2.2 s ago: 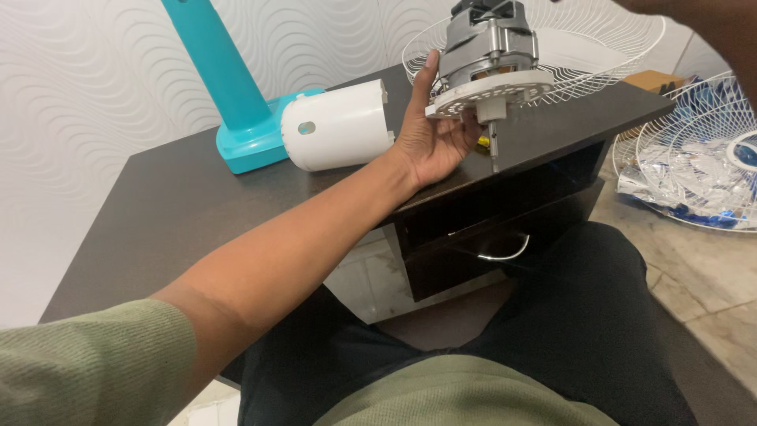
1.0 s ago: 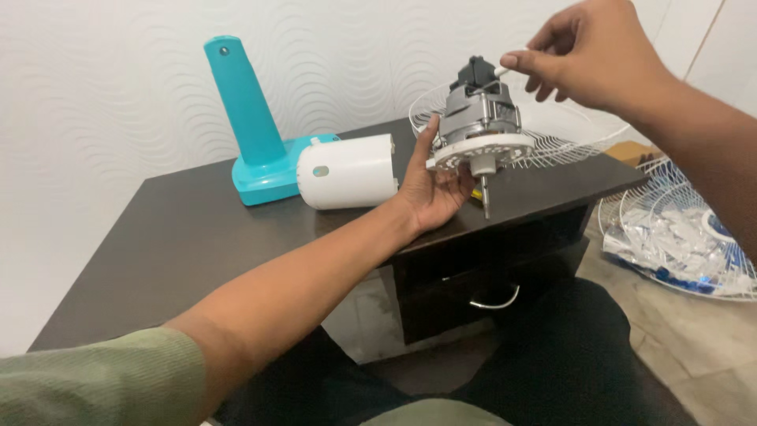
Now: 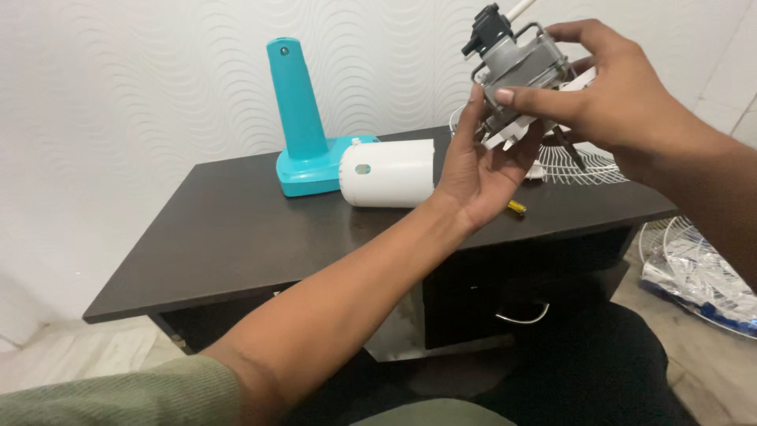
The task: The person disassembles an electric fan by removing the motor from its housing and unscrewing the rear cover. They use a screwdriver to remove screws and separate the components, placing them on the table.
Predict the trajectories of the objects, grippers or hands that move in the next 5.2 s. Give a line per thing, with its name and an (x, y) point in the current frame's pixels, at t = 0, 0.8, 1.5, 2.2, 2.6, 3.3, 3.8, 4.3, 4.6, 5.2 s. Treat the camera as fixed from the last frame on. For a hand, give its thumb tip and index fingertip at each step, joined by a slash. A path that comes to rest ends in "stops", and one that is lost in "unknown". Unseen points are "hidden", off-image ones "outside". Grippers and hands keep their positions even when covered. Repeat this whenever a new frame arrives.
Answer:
metal fan motor with white vented plate and shaft: (523, 78) (540, 83) (523, 121) (496, 154) (487, 159) (484, 138) (430, 107) (432, 113) (456, 127) (471, 132)
white cylindrical plastic motor housing: (387, 173) (387, 173) (375, 126) (388, 163) (399, 174) (454, 180) (422, 160) (424, 164) (418, 163) (433, 168)
left hand: (475, 95)/(510, 104) (431, 215)/(437, 178) (328, 149)/(350, 134) (353, 196)/(362, 133) (365, 213)/(371, 140) (440, 229)/(428, 161) (423, 201)/(407, 146) (424, 207)/(400, 145) (431, 215)/(398, 135) (437, 218)/(405, 144)
right hand: (511, 109)/(551, 37) (534, 103)/(548, 71) (521, 165)/(530, 89) (515, 188)/(503, 123) (511, 195)/(486, 131) (455, 155)/(429, 103) (426, 131)/(437, 79) (419, 138)/(431, 83) (447, 162)/(461, 98) (457, 156)/(472, 107)

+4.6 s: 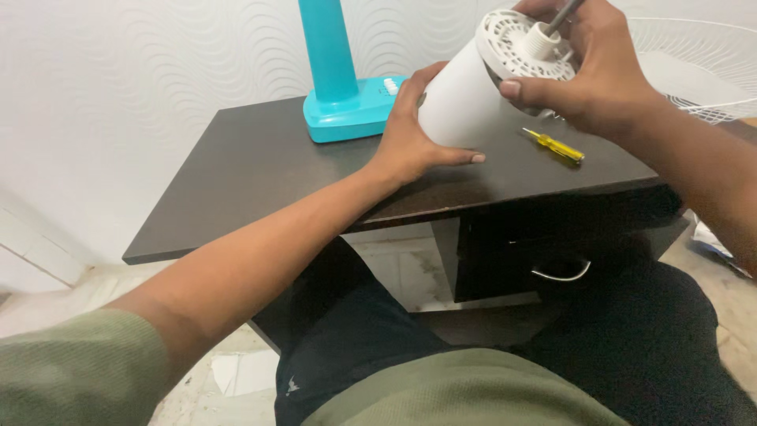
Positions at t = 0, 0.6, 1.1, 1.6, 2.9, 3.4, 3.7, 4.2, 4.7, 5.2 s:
metal fan motor with white vented plate and shaft: (520, 53) (543, 56) (513, 61) (466, 54) (468, 50) (477, 52) (467, 55) (469, 50) (473, 51) (496, 79)
white cylindrical plastic motor housing: (467, 101) (485, 106) (486, 119) (474, 118) (464, 110) (466, 113) (460, 113) (461, 111) (462, 111) (455, 96)
left hand: (477, 160)/(447, 67) (485, 163)/(453, 77) (488, 169)/(458, 100) (483, 156)/(452, 91) (467, 155)/(449, 88) (444, 151)/(457, 99) (447, 137)/(460, 93) (452, 139)/(457, 88) (460, 141)/(459, 86) (472, 153)/(450, 60)
right hand: (507, 96)/(528, 17) (523, 86)/(546, 25) (492, 99)/(517, 24) (452, 84)/(465, 31) (496, 6)/(499, 1) (561, 47)/(513, 33) (524, 84)/(508, 41) (522, 81)/(506, 38) (528, 66)/(522, 29) (472, 142)/(518, 28)

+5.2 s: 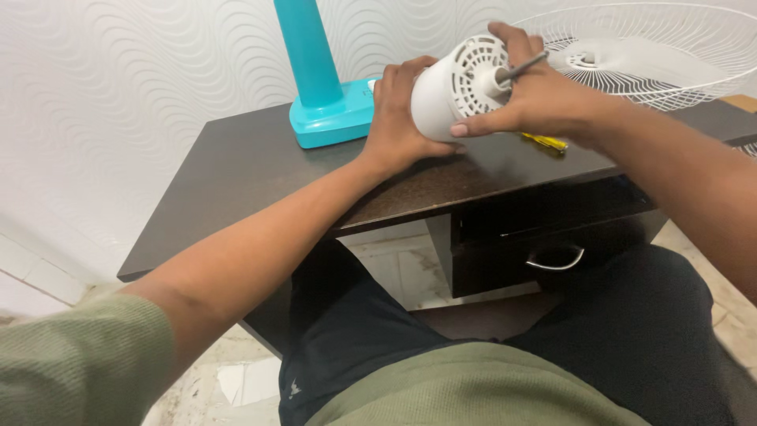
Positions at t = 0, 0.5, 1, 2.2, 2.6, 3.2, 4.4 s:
metal fan motor with white vented plate and shaft: (479, 80) (515, 87) (512, 76) (519, 47) (483, 33) (458, 42) (496, 42)
white cylindrical plastic motor housing: (440, 99) (455, 99) (455, 100) (480, 99) (468, 100) (467, 116) (473, 111)
left hand: (461, 154)/(433, 65) (453, 141)/(430, 68) (453, 144)/(428, 77) (480, 154)/(442, 86) (474, 150)/(435, 92) (461, 145)/(455, 88) (468, 166)/(444, 100)
right hand: (460, 143)/(497, 30) (494, 116)/(526, 48) (491, 95)/(524, 48) (512, 63)/(536, 17) (467, 57)/(497, 3) (435, 63)/(465, 14) (485, 67)/(488, 32)

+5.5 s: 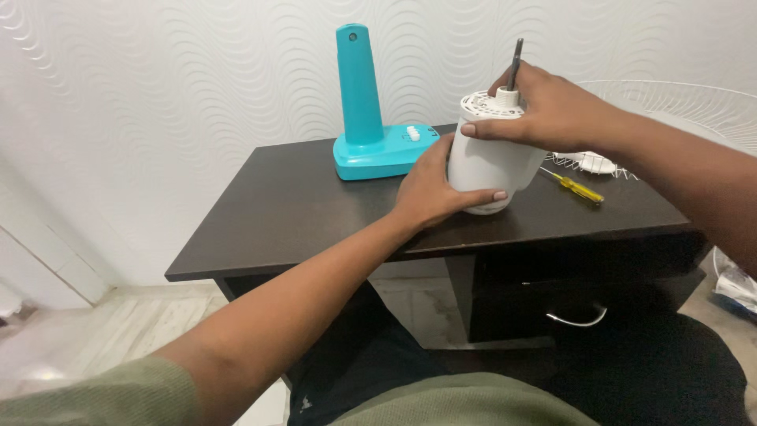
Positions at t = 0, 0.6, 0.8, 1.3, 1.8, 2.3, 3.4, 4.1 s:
left hand: (499, 196)/(464, 136) (485, 186)/(452, 105) (471, 166)/(450, 96) (493, 147)/(446, 78) (473, 147)/(450, 81) (473, 151)/(445, 83) (496, 188)/(479, 122) (497, 196)/(468, 109)
right hand: (475, 132)/(502, 88) (501, 128)/(529, 86) (504, 125)/(520, 95) (500, 120)/(508, 102) (505, 118)/(499, 105) (500, 129)/(499, 116) (484, 125)/(519, 79) (478, 135)/(518, 86)

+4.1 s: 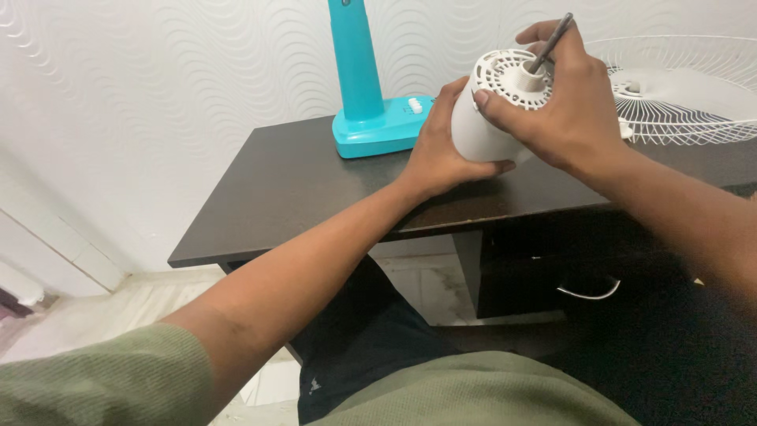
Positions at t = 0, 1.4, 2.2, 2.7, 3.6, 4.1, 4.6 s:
metal fan motor with white vented plate and shaft: (515, 82) (493, 85) (500, 74) (492, 73) (478, 71) (470, 73) (477, 78)
white cylindrical plastic motor housing: (487, 127) (464, 121) (476, 125) (475, 127) (472, 125) (466, 125) (464, 128)
left hand: (507, 169)/(474, 75) (501, 158)/(456, 72) (462, 96)/(463, 75) (453, 92)/(459, 79) (448, 94)/(455, 76) (428, 89)/(452, 74) (423, 86)/(452, 76)
right hand: (485, 102)/(529, 46) (465, 125)/(496, 50) (477, 108)/(499, 46) (467, 112)/(480, 55) (453, 107)/(469, 54) (452, 112)/(474, 45) (463, 125)/(491, 45)

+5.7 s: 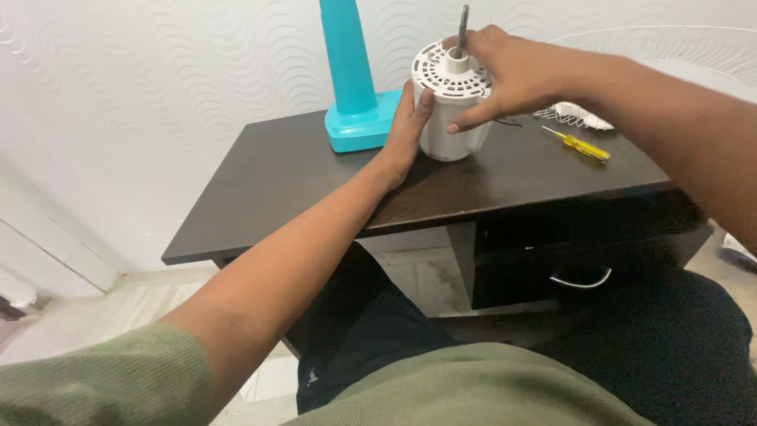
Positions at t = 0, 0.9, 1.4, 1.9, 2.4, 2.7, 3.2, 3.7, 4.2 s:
metal fan motor with white vented plate and shaft: (453, 71) (451, 72) (463, 75) (485, 73) (505, 103) (508, 96) (524, 89) (521, 90) (516, 82)
white cylindrical plastic motor housing: (452, 120) (450, 120) (456, 121) (465, 114) (466, 106) (462, 106) (468, 97) (468, 100) (471, 105)
left hand: (428, 90)/(431, 69) (410, 85)/(430, 83) (418, 86)/(435, 83) (472, 125)/(440, 72) (476, 143)/(429, 68) (465, 133)/(423, 77) (453, 114)/(419, 72) (462, 131)/(420, 85) (467, 139)/(428, 97)
right hand: (458, 127)/(459, 40) (490, 71)/(483, 90) (499, 78)/(479, 94) (523, 71)/(508, 58) (513, 94)/(513, 78) (525, 75)/(515, 79) (546, 63)/(519, 82) (540, 76)/(519, 85) (534, 95)/(520, 89)

